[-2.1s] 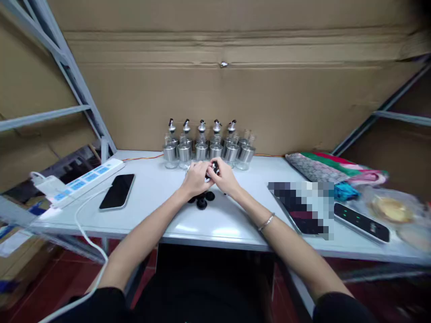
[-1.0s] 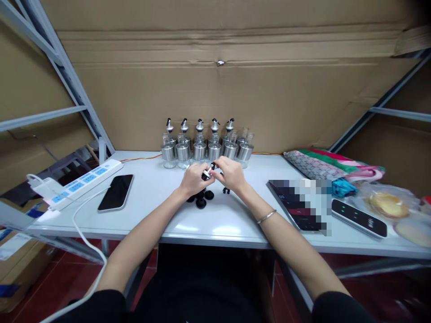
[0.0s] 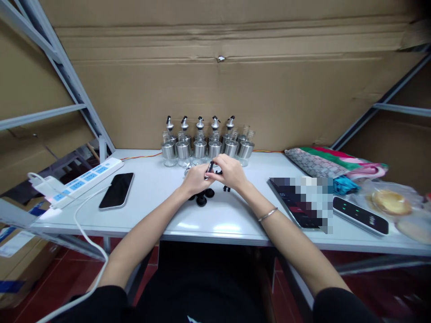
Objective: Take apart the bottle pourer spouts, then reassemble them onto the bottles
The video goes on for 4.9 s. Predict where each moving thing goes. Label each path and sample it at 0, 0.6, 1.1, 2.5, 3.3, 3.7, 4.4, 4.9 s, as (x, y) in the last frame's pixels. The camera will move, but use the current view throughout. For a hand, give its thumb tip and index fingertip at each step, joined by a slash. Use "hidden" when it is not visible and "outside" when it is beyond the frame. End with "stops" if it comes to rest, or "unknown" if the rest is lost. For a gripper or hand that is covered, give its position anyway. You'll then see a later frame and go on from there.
black spout flip cap: (211, 165) (214, 168) (238, 160) (228, 173) (224, 174) hidden hidden hidden
right hand: (205, 174)/(211, 167) (209, 171)/(216, 170) (238, 150)/(237, 157) (232, 171)/(226, 173) (232, 171)/(224, 171) (216, 161)/(215, 167) (212, 161)/(218, 173) (213, 162)/(223, 175)

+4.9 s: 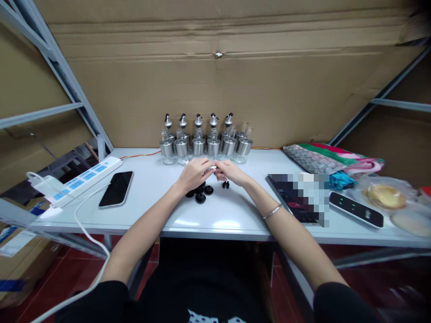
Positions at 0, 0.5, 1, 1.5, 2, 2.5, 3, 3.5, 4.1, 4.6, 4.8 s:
small black spout tip: hidden hidden hidden hidden (210, 162) (209, 166) (225, 162) (225, 179) (223, 178) (224, 183) (225, 184)
left hand: (215, 170)/(214, 169) (209, 167)/(210, 165) (209, 167)/(209, 167) (209, 167)/(209, 166) (211, 165)/(209, 168) (210, 168)/(208, 172) stops
right hand: (211, 159)/(222, 172) (211, 160)/(212, 166) (209, 163)/(213, 170) (209, 163)/(212, 169) (209, 163)/(211, 166) (210, 163)/(212, 173) (226, 163)/(228, 170) (225, 178)/(230, 183) (221, 177)/(226, 183) (223, 185)/(226, 186) (222, 188)/(225, 186)

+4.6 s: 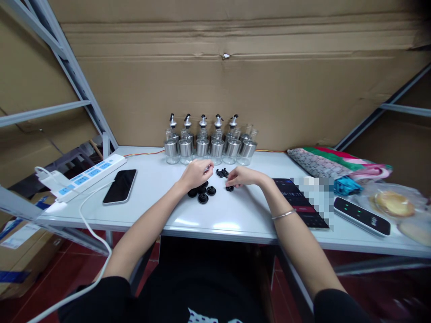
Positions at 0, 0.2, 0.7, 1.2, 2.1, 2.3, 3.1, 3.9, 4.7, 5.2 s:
left hand: (211, 169)/(212, 171) (211, 169)/(212, 171) (211, 169)/(212, 171) (211, 169)/(212, 171) (211, 170)/(213, 172) (211, 169)/(213, 172) (211, 170)/(213, 172) (210, 162)/(214, 152) (222, 174)/(220, 162) (222, 174)/(217, 168)
right hand: (226, 186)/(229, 187) (225, 189)/(228, 187) (223, 187)/(225, 186) (222, 186)/(221, 184) (221, 186)/(220, 181) (223, 186)/(220, 182) (224, 189)/(225, 188) (215, 166)/(210, 164) (217, 158)/(219, 163) (218, 158)/(222, 167)

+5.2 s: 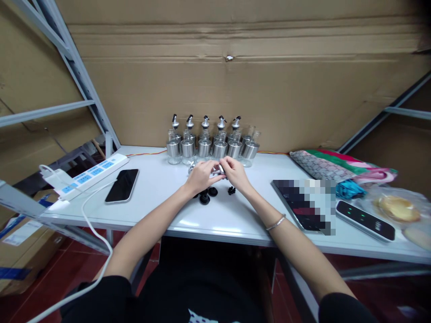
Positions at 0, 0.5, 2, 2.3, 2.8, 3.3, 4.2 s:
silver pourer spout body: (218, 170) (214, 168) (215, 175) (218, 167) (213, 166) (213, 164) (208, 162)
black ribbed pourer stopper: (222, 168) hidden (219, 174) (223, 167) (221, 165) (221, 163) (214, 164)
left hand: (224, 175)/(219, 169) (221, 172)/(216, 166) (223, 164)/(218, 184) (224, 166)/(223, 171) (219, 169)/(221, 161) (220, 170)/(220, 158) (214, 169)/(213, 163)
right hand: (220, 159)/(224, 169) (217, 160)/(222, 175) (217, 169)/(228, 181) (225, 162)/(225, 169) (220, 159)/(219, 165) (219, 162)/(219, 161) (216, 169)/(211, 165)

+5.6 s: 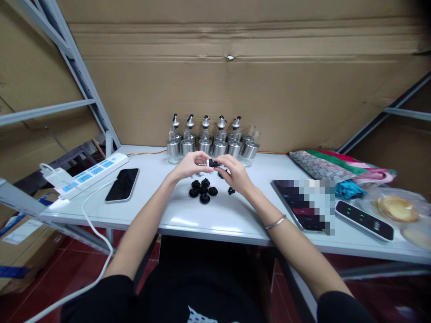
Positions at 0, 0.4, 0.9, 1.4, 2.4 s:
silver pourer spout body: (206, 162) (209, 163) (206, 161) (207, 162) (198, 165)
black ribbed pourer stopper: (213, 163) (216, 163) (214, 162) (214, 162) (216, 181)
left hand: (214, 171)/(210, 163) (215, 172)/(213, 161) (215, 165)/(212, 164) (214, 167)/(212, 162) (204, 167)/(201, 160)
right hand: (215, 168)/(212, 164) (215, 164)/(216, 170) (218, 167)/(211, 161) (216, 165)/(213, 162) (220, 181)/(212, 178)

